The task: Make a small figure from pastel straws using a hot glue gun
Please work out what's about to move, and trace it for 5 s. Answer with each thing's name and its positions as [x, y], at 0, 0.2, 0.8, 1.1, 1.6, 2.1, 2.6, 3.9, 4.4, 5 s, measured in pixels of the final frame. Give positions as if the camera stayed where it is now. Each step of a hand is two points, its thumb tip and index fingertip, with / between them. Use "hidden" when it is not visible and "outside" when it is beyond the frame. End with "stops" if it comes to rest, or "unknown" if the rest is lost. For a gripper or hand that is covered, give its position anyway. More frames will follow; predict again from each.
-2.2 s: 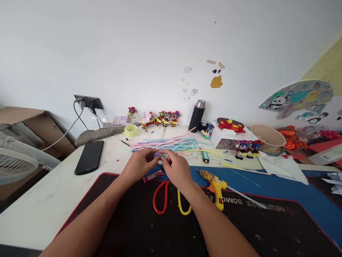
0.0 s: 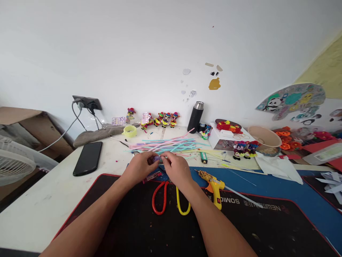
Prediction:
small purple and mint craft figure: [159, 158] [159, 160] [159, 158] [158, 158] [158, 157] [159, 158] [157, 155] stops
yellow hot glue gun: [214, 185] [214, 185] [214, 185] [214, 185] [214, 185] [212, 185] [215, 183] [176, 157] [178, 157] [176, 158]
left hand: [159, 160]/[159, 160] [160, 162]/[160, 163] [158, 161]/[159, 161] [157, 160]/[158, 158] [157, 159]/[158, 158] [157, 160]/[159, 159] [159, 156]/[157, 158] [159, 156]/[156, 157] [156, 151]/[154, 155] [159, 154]/[156, 157]
right hand: [163, 157]/[159, 157] [164, 158]/[161, 158] [163, 155]/[161, 156] [171, 167]/[170, 171] [219, 191]/[222, 202] [209, 185]/[219, 198] [213, 181]/[212, 187] [176, 152]/[170, 161] [173, 156]/[172, 166] [168, 159]/[170, 173]

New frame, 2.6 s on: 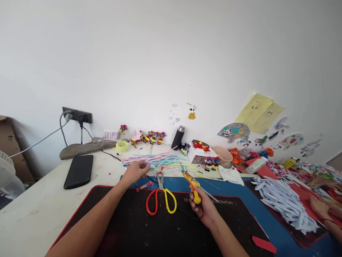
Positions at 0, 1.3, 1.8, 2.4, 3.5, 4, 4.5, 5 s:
yellow hot glue gun: [193, 185] [168, 165] [167, 166] stops
right hand: [192, 184]/[191, 189] [168, 162]/[162, 169] [164, 165]/[162, 175] [160, 168]/[161, 181] [161, 169]/[162, 182] stops

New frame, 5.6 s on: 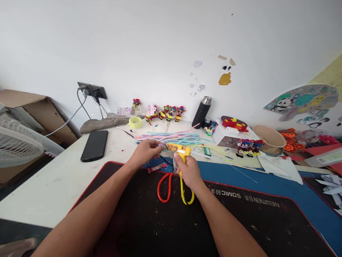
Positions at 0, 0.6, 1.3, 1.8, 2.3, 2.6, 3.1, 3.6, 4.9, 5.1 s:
yellow hot glue gun: [181, 151] [181, 152] [182, 152] [181, 152] [183, 151] [183, 152] [192, 152] [221, 173] [221, 180] [221, 180]
right hand: [175, 152]/[177, 170] [175, 152]/[177, 170] [175, 152]/[178, 170] [175, 152]/[178, 171] [176, 152]/[178, 169] [176, 151]/[177, 169] [187, 150]/[183, 158] [219, 165]/[211, 174] [168, 157]/[170, 149] [163, 154]/[166, 140]

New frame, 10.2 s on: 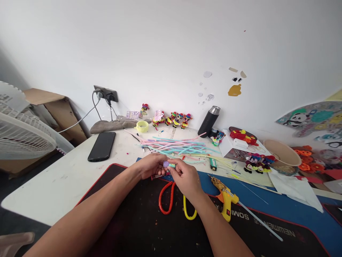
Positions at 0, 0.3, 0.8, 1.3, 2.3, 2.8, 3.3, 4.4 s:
small purple and mint craft figure: [169, 165] [169, 165] [169, 164] [169, 163] [165, 155] [170, 151] [175, 157] [176, 156]
left hand: [170, 161]/[170, 165] [170, 162]/[170, 166] [171, 160]/[170, 165] [171, 158]/[170, 162] [167, 151]/[164, 155] [170, 147]/[167, 150] [175, 154]/[172, 155] [176, 163]/[176, 153]
right hand: [170, 168]/[167, 162] [170, 167]/[168, 162] [171, 167]/[169, 163] [170, 166]/[167, 160] [169, 167]/[164, 166] [173, 159]/[172, 160] unknown

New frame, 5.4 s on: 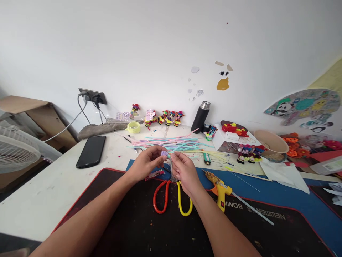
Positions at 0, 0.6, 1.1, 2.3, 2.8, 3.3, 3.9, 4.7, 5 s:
small purple and mint craft figure: [167, 154] [166, 154] [168, 154] [165, 152] [166, 152] [166, 153] [168, 154] [157, 143] [152, 139]
left hand: [168, 156]/[167, 153] [168, 153]/[165, 152] [168, 158]/[165, 153] [167, 153]/[163, 151] [167, 157]/[164, 151] [166, 157]/[164, 151] [168, 158]/[166, 152] [160, 146]/[156, 143] [153, 140]/[151, 139]
right hand: [171, 153]/[173, 158] [169, 154]/[170, 156] [168, 156]/[171, 155] [171, 152]/[171, 161] [171, 152]/[170, 156] [171, 153]/[171, 158] [172, 151]/[175, 163] [168, 156]/[168, 162] [170, 159]/[171, 166]

